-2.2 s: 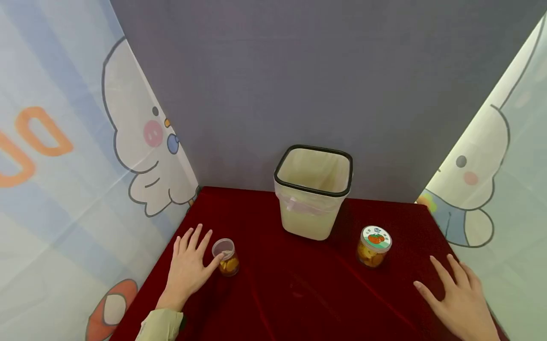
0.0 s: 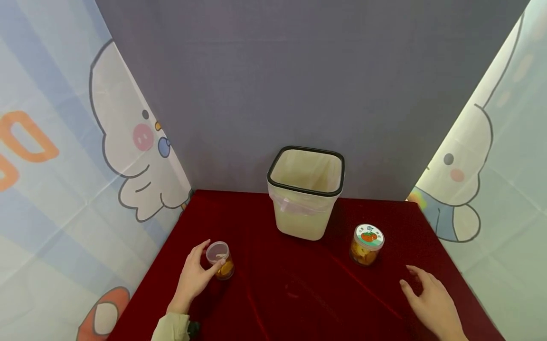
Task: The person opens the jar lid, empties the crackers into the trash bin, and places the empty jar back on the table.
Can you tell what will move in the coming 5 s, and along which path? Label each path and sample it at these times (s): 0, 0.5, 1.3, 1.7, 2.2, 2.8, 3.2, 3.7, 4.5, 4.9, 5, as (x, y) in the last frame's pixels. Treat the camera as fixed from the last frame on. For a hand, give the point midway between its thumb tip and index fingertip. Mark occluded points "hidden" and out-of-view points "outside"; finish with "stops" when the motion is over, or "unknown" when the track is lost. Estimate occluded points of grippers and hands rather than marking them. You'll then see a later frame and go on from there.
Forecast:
small clear cracker jar: (221, 262) (221, 262) (221, 262) (221, 262) (225, 265) (233, 267) stops
clear plastic jar lid: (218, 252) (218, 252) (218, 252) (218, 253) (222, 255) (231, 257) stops
left hand: (212, 255) (215, 258) (218, 261) (218, 264) (224, 266) (231, 270) stops
right hand: (411, 281) (402, 283) (389, 291) (374, 293) (363, 294) (318, 283) (275, 270) (247, 263) (227, 267) (221, 267) (220, 267)

